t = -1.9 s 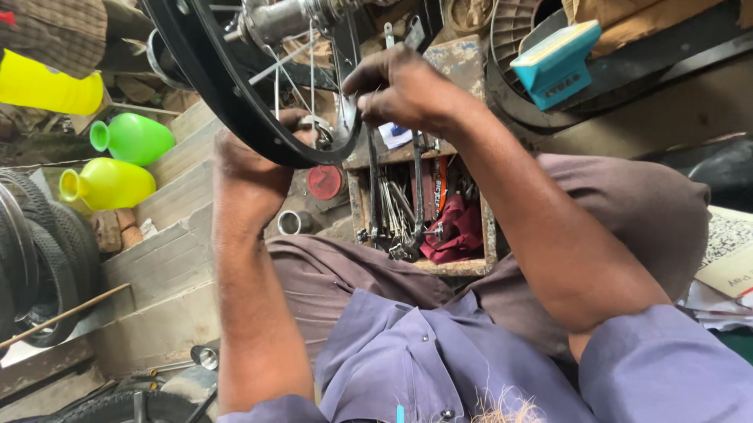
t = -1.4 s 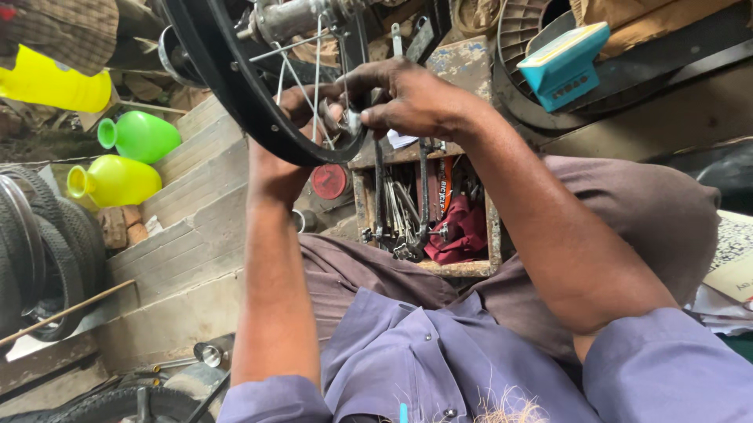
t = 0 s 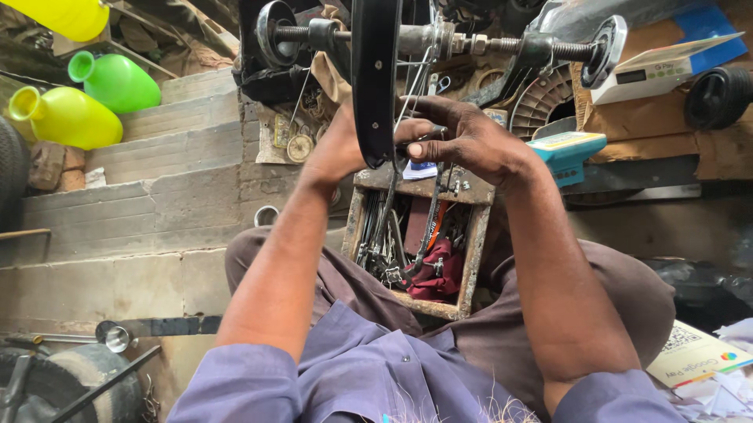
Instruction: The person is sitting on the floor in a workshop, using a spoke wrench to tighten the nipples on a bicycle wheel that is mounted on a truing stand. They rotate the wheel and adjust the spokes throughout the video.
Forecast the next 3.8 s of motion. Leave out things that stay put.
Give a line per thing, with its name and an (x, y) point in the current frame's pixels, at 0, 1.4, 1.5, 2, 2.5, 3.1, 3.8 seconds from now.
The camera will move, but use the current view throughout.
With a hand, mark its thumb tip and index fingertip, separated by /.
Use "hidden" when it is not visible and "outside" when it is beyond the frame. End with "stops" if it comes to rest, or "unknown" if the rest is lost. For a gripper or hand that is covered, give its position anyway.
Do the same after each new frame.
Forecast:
metal ring spoke wrench: (400, 147) (402, 140) (405, 134) (397, 134) (407, 137) (411, 135) hidden
keys with red tag: hidden hidden hidden hidden (198, 30) (198, 30) (223, 115)
left hand: (421, 129)/(395, 115) (412, 120)/(391, 116) (407, 121)/(400, 125) (416, 131)/(388, 95) (416, 119)/(404, 128) (266, 127)/(267, 129) (229, 130)/(223, 127)
right hand: (413, 154)/(413, 101) (410, 147)/(402, 111) (412, 141)/(402, 112) (410, 149)/(400, 109) (414, 145)/(404, 114) (412, 138)/(407, 116) (421, 143)/(408, 124)

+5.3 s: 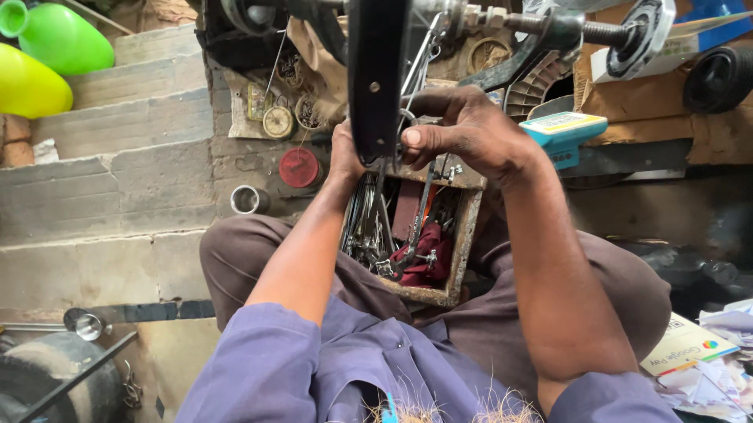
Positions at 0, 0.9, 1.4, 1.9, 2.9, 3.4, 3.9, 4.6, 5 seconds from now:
black-rimmed bicycle wheel: (386, 53) (379, 34) (387, 10) (383, 19) (386, 12) (373, 16) (376, 16) (368, 18) (369, 23)
left hand: (382, 134)/(376, 120) (375, 141)/(370, 127) (380, 147)/(377, 128) (386, 139)/(384, 123) (392, 137)/(380, 114) (396, 134)/(386, 112) (395, 136)/(388, 114) (401, 144)/(387, 110) (405, 139)/(390, 104)

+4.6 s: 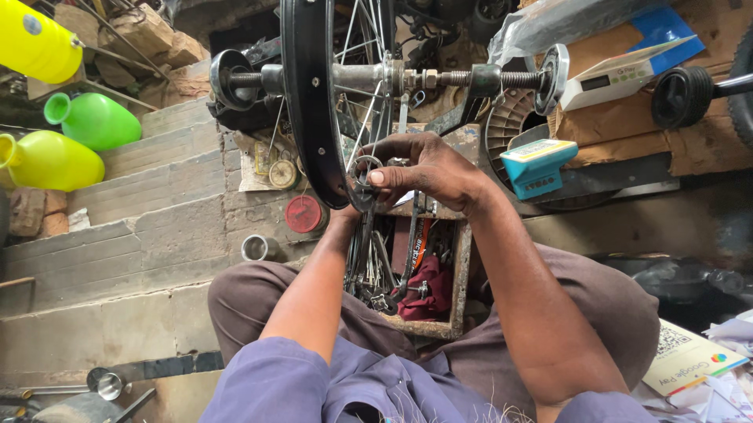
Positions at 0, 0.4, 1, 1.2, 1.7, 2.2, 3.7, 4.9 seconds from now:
black-rimmed bicycle wheel: (335, 82) (337, 86) (327, 84) (326, 86) (331, 81) (329, 81) (324, 86) (325, 95)
metal ring spoke wrench: (365, 176) (366, 177) (365, 166) (361, 167) (370, 166) (366, 163) (366, 132) (370, 152)
left hand: (387, 182)/(372, 153) (390, 179)/(374, 147) (323, 153)/(324, 153) (349, 162)/(341, 171) (386, 172)/(377, 148) (372, 160)/(370, 143) (334, 124)/(332, 148) (341, 149)/(341, 115)
right hand: (374, 179)/(363, 159) (373, 179)/(362, 160) (370, 171)/(362, 141) (370, 171)/(361, 142) (378, 173)/(365, 134) (378, 173)/(368, 138) (372, 137)/(361, 121) (378, 161)/(376, 150)

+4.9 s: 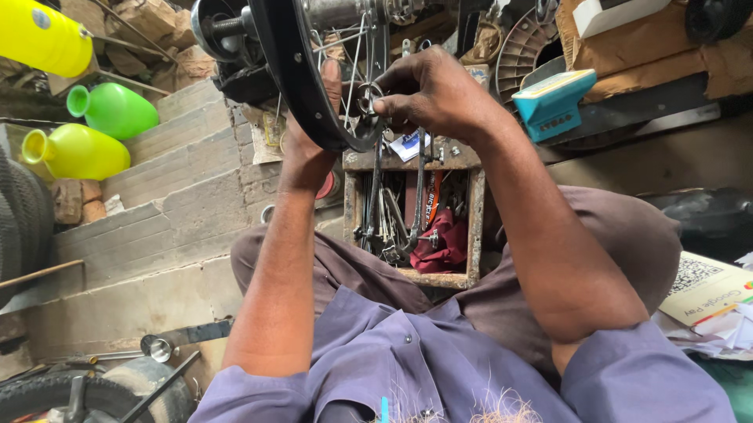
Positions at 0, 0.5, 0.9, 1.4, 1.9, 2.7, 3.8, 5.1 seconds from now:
black-rimmed bicycle wheel: (318, 45) (318, 51) (322, 50) (321, 46) (319, 42) (320, 30) stops
metal ring spoke wrench: (368, 101) (370, 81) (385, 98) (362, 96) (369, 102) (371, 107) (368, 116) (370, 123)
left hand: (340, 102)/(336, 66) (330, 81)/(342, 75) (328, 76)/(344, 94) (347, 96)/(345, 81) (354, 88)/(350, 98) (357, 92)/(353, 113) (361, 100)/(354, 119) (367, 109)/(359, 114)
right hand: (377, 109)/(375, 99) (371, 84)/(367, 66) (390, 88)/(389, 79) (367, 100)/(358, 78) (366, 102)/(364, 81) (372, 111)/(370, 99) (373, 122)/(372, 106) (379, 131)/(376, 106)

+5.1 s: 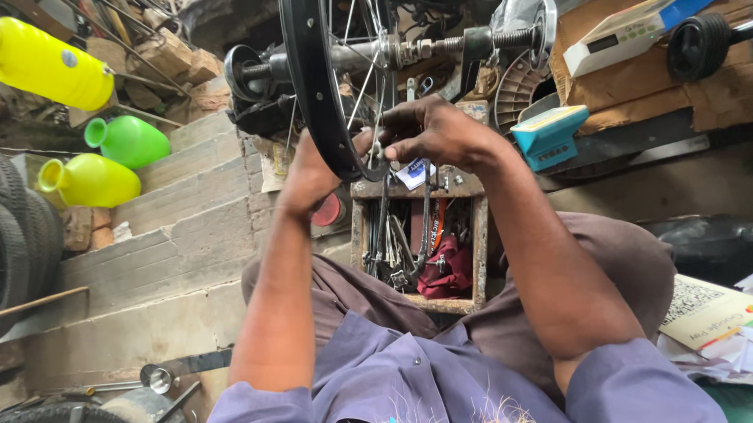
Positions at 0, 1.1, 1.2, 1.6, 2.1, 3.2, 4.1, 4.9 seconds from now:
metal ring spoke wrench: (378, 148) (379, 140) (380, 147) (377, 145) (379, 137) stops
left hand: (375, 135)/(367, 140) (376, 133)/(370, 144) (381, 134)/(367, 140) (370, 134)/(362, 146) (377, 133)/(358, 147) (368, 133)/(342, 149) (369, 123)/(360, 111) (361, 114)/(364, 114)
right hand: (386, 156)/(383, 132) (379, 140)/(382, 132) (385, 148)/(381, 135) (379, 138)/(384, 134) (383, 152)/(377, 134) (383, 129)/(379, 120) (385, 126)/(378, 105) (371, 150)/(377, 119)

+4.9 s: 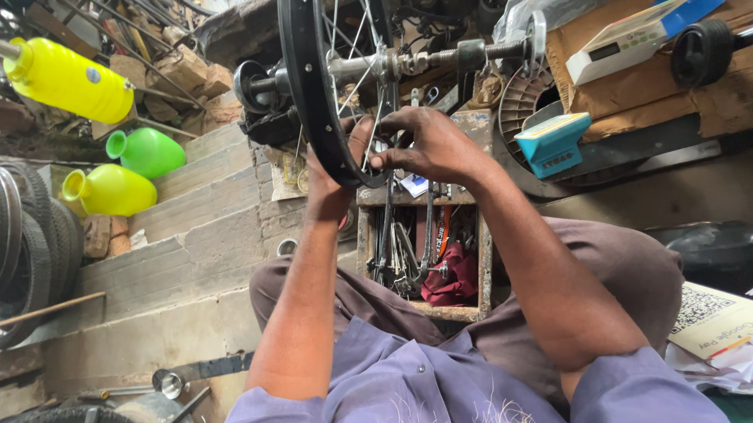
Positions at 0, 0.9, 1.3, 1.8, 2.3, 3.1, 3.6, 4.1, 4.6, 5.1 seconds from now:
black-rimmed bicycle wheel: (335, 73) (341, 78) (340, 76) (333, 83) (339, 88) (346, 84) (342, 86) (338, 84) (353, 85) (344, 83)
left hand: (365, 127)/(368, 127) (368, 127)/(371, 132) (367, 127)/(371, 132) (360, 127)/(373, 127) (366, 130)/(364, 147) (369, 127)/(371, 142) (367, 130)/(365, 146) (363, 129)/(369, 146) (372, 132)/(369, 138) (368, 131)/(360, 137)
right hand: (375, 161)/(381, 130) (382, 155)/(381, 137) (392, 151)/(382, 133) (382, 149)/(381, 127) (385, 161)/(379, 142) (391, 145)/(384, 129) (386, 151)/(380, 137) (386, 158)/(394, 143) (394, 150)/(387, 143) (383, 152)/(381, 130)

